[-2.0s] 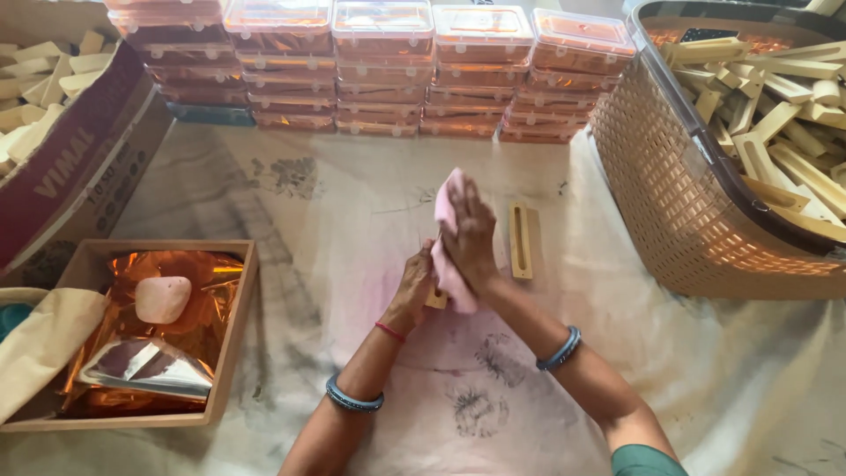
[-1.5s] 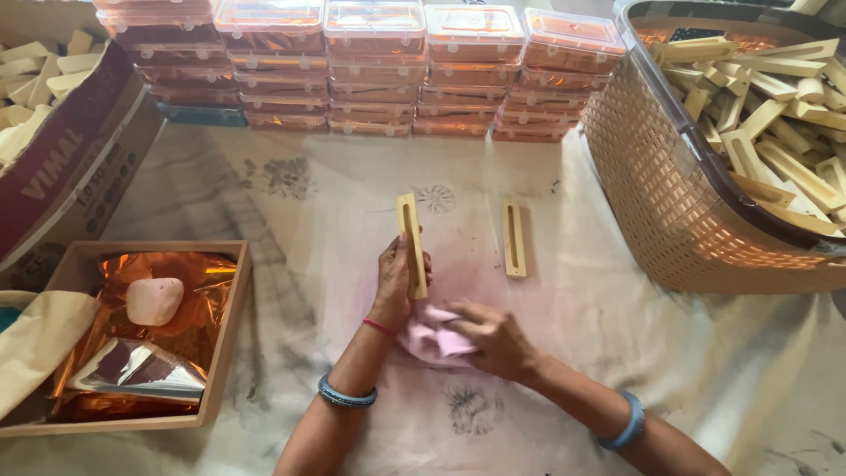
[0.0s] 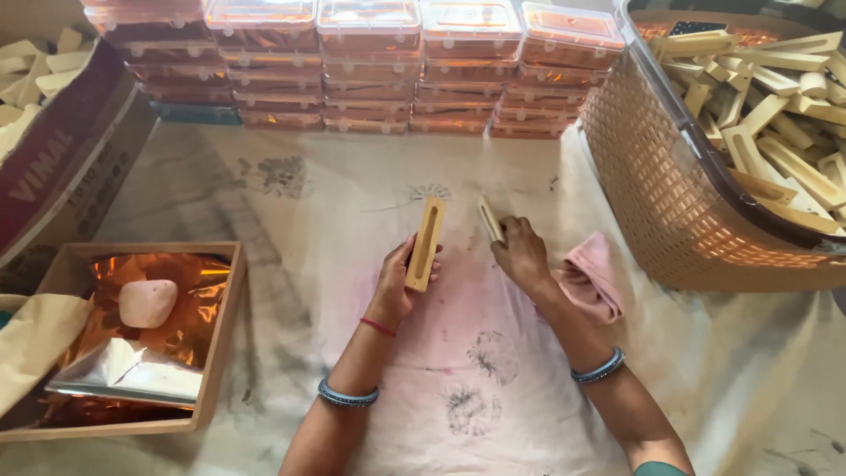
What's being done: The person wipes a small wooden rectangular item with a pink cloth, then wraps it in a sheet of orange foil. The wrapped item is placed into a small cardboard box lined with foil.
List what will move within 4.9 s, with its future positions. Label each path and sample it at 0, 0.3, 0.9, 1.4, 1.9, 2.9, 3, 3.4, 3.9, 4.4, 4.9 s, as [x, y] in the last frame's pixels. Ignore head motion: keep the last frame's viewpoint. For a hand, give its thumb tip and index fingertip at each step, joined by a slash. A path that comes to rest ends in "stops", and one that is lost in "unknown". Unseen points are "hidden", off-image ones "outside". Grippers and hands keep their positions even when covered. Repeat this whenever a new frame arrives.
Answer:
pink cloth: [590, 278] [590, 278] [590, 278] [590, 278] [590, 278] [590, 278] [590, 278] [590, 278] [590, 278] [590, 278] [548, 306]
slotted wooden base piece: [426, 245] [450, 260] [423, 290] [427, 261] [448, 270] [478, 274] [477, 274] [472, 276] [510, 229] stops
slotted wooden piece with two holes: [493, 225] [522, 223] [451, 271] [451, 263] [451, 261] [478, 265] [478, 265] [472, 267] [510, 223] [514, 224] [514, 231]
left hand: [408, 237]/[429, 232] [421, 235]/[452, 248] [412, 228]/[449, 265] [412, 236]/[452, 246] [418, 240]/[454, 252] [442, 273]/[437, 253] [441, 273]/[436, 254] [441, 274]/[436, 254] [432, 258]/[428, 238] [430, 262]/[430, 245] [473, 340]/[477, 295]
right hand: [496, 240]/[504, 223] [523, 230]/[520, 202] [450, 289]/[439, 252] [453, 280]/[454, 250] [452, 281]/[449, 246] [520, 249]/[515, 230] [509, 274]/[507, 243] [502, 284]/[495, 258] [529, 245]/[535, 219] [529, 251]/[543, 210] [537, 330]/[545, 293]

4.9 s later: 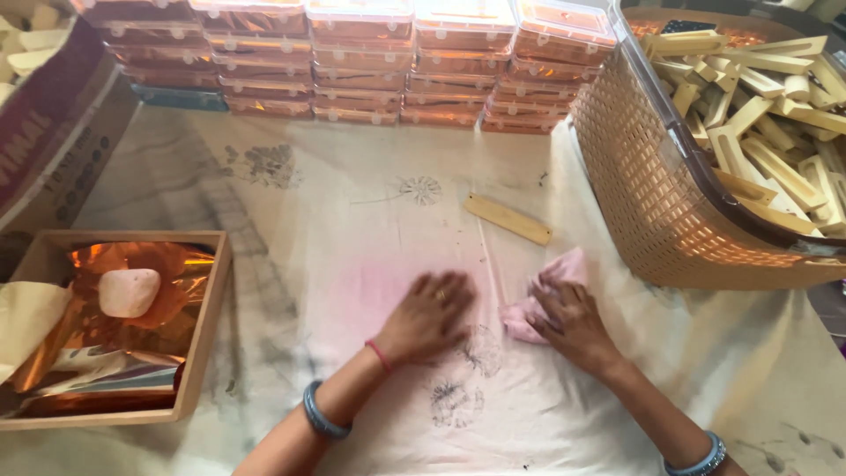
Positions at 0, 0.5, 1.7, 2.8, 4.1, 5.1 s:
pink cloth: [545, 297] [424, 276] [421, 266] [421, 266] [421, 266] [433, 254]
orange and silver foil sheet: [116, 333] [116, 333] [113, 353] [88, 344] [78, 313] [366, 203]
left hand: [468, 331]/[472, 287] [389, 409]/[391, 369] [89, 366]/[83, 373] [54, 385]/[24, 310] [63, 327]/[72, 340] [373, 231]/[362, 233]
right hand: [531, 321]/[539, 284] [441, 277]/[432, 251] [131, 354]/[115, 341] [99, 353]/[101, 336] [126, 362]/[86, 338] [431, 273]/[434, 225]

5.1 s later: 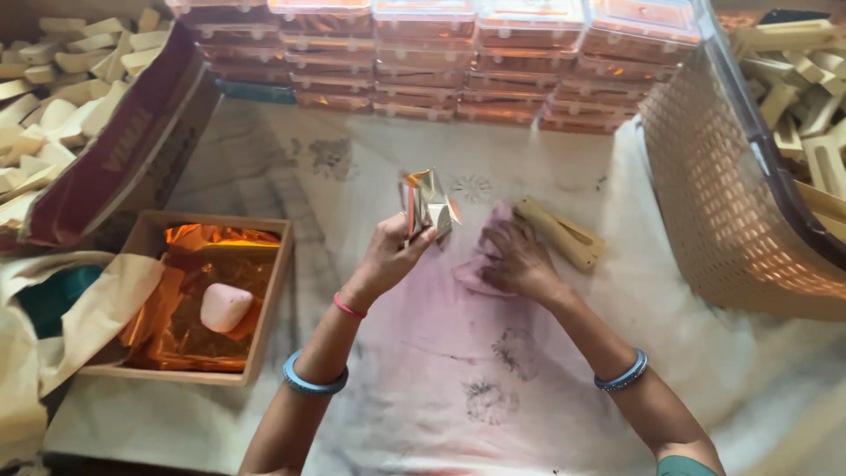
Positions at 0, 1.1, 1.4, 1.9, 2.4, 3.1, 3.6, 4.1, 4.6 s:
pink cloth: [489, 258] [669, 312] stops
orange and silver foil sheet: [427, 205] [430, 225] [431, 240] [455, 248] [444, 263] [452, 254] [469, 247] [452, 268] [455, 251]
left hand: [432, 233]/[421, 234] [417, 253]/[426, 251] [416, 268]/[420, 260] [426, 300]/[430, 297] [428, 323]/[436, 337] [442, 329]/[437, 355] [428, 311]/[420, 308] [467, 243]/[480, 220] [472, 264]/[474, 226]
right hand: [484, 274]/[490, 226] [492, 240]/[483, 232] [499, 220]/[491, 225] [513, 222]/[519, 218] [488, 235]/[483, 215] [495, 227]/[491, 221] [484, 254]/[505, 210] [482, 262]/[491, 213] [499, 262]/[519, 237]

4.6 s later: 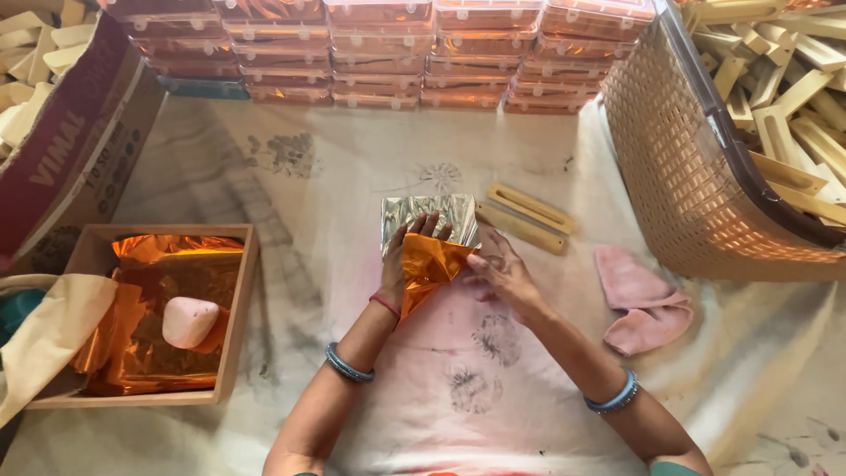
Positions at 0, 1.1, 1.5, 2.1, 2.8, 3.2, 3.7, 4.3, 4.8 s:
slotted wooden base piece: [530, 208] [530, 208] [530, 208] [530, 208] [518, 208] [430, 226] [419, 226] hidden hidden
slotted wooden piece with two holes: [521, 227] [521, 227] [513, 234] [515, 189] [519, 201] [431, 219] [419, 219] [428, 216] hidden
orange and silver foil sheet: [428, 249] [435, 255] [435, 254] [434, 253] [433, 255] [433, 256] [430, 257] [433, 238] [430, 221]
left hand: [447, 260]/[447, 222] [474, 291]/[460, 240] [473, 292]/[462, 239] [473, 292]/[460, 240] [439, 280]/[462, 242] [468, 301]/[466, 248] [431, 309]/[463, 256] [384, 217]/[387, 199] [362, 251]/[365, 240]
right hand: [473, 258]/[492, 230] [536, 251]/[534, 245] [521, 253]/[526, 231] [515, 204]/[518, 175] [526, 220]/[527, 191] [450, 236]/[443, 205] [439, 234]/[436, 207] [441, 236]/[434, 210] [441, 240]/[434, 215]

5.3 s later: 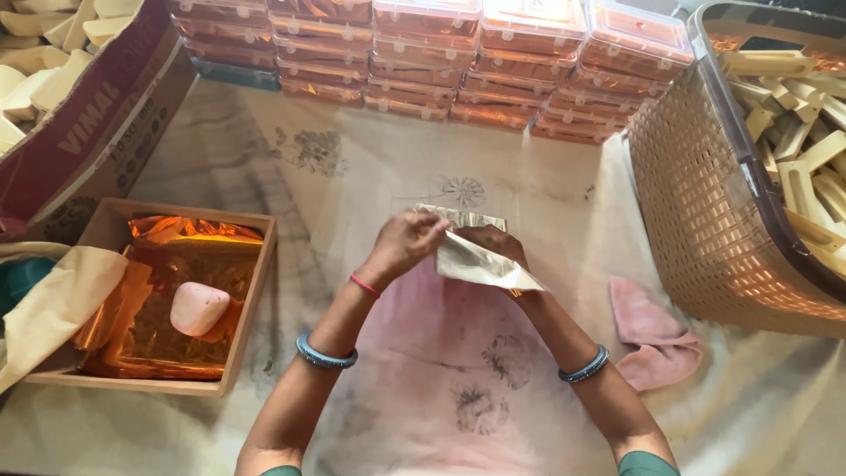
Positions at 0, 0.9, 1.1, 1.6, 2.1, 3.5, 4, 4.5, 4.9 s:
slotted wooden piece with two holes: hidden [424, 230] [426, 231] hidden hidden [447, 240] [446, 242] [448, 245] [443, 254]
orange and silver foil sheet: [473, 251] [479, 245] [476, 245] [484, 243] [486, 249] [446, 258] [441, 270] [439, 272] [438, 276]
left hand: [447, 222]/[440, 226] [415, 247]/[417, 238] [414, 246]/[415, 240] [445, 244]/[442, 203] [471, 251]/[492, 177] [440, 312]/[454, 287] [453, 344]/[472, 317] [469, 363]/[473, 316] [468, 367]/[475, 325]
right hand: [461, 255]/[456, 232] [495, 237]/[469, 218] [486, 240]/[467, 214] [472, 249]/[469, 209] [457, 260]/[453, 226] [458, 258]/[458, 230] [451, 255]/[455, 229] [457, 258]/[456, 232] [451, 267]/[451, 239]

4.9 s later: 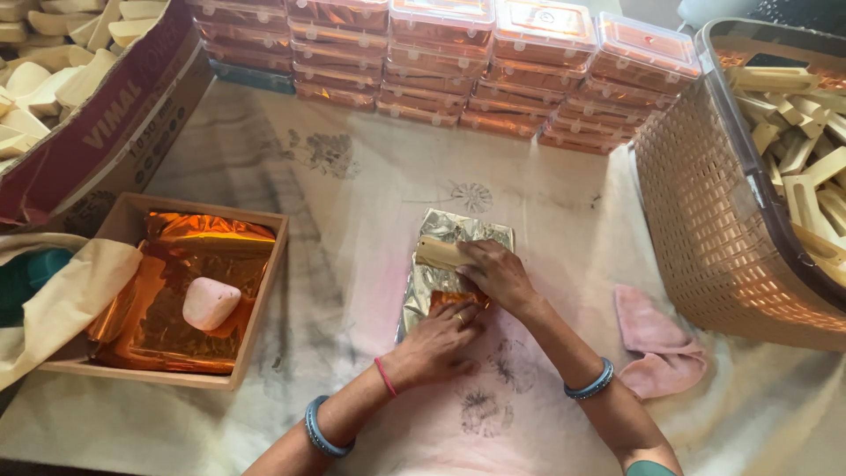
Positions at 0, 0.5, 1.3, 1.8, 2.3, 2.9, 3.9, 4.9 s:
slotted wooden base piece: [451, 262] [451, 262] [471, 271] [473, 272] [475, 272] [469, 270] hidden hidden
slotted wooden piece with two holes: [452, 255] [452, 254] [474, 264] [475, 265] [477, 264] [471, 262] hidden hidden
orange and silver foil sheet: [447, 278] [453, 280] [465, 277] [465, 279] [465, 278] [458, 276] [458, 279] [445, 281]
left hand: [475, 369]/[483, 327] [460, 298]/[465, 262] [448, 268]/[455, 255] [450, 268]/[457, 258] [450, 269]/[457, 257] [448, 268]/[455, 256] [446, 273]/[448, 259] [420, 232]/[408, 240]
right hand: [460, 268]/[460, 241] [462, 272]/[457, 241] [505, 292]/[504, 259] [505, 288]/[505, 258] [515, 256]/[515, 234] [486, 249]/[487, 241] [501, 280]/[499, 265] [486, 273]/[486, 253]

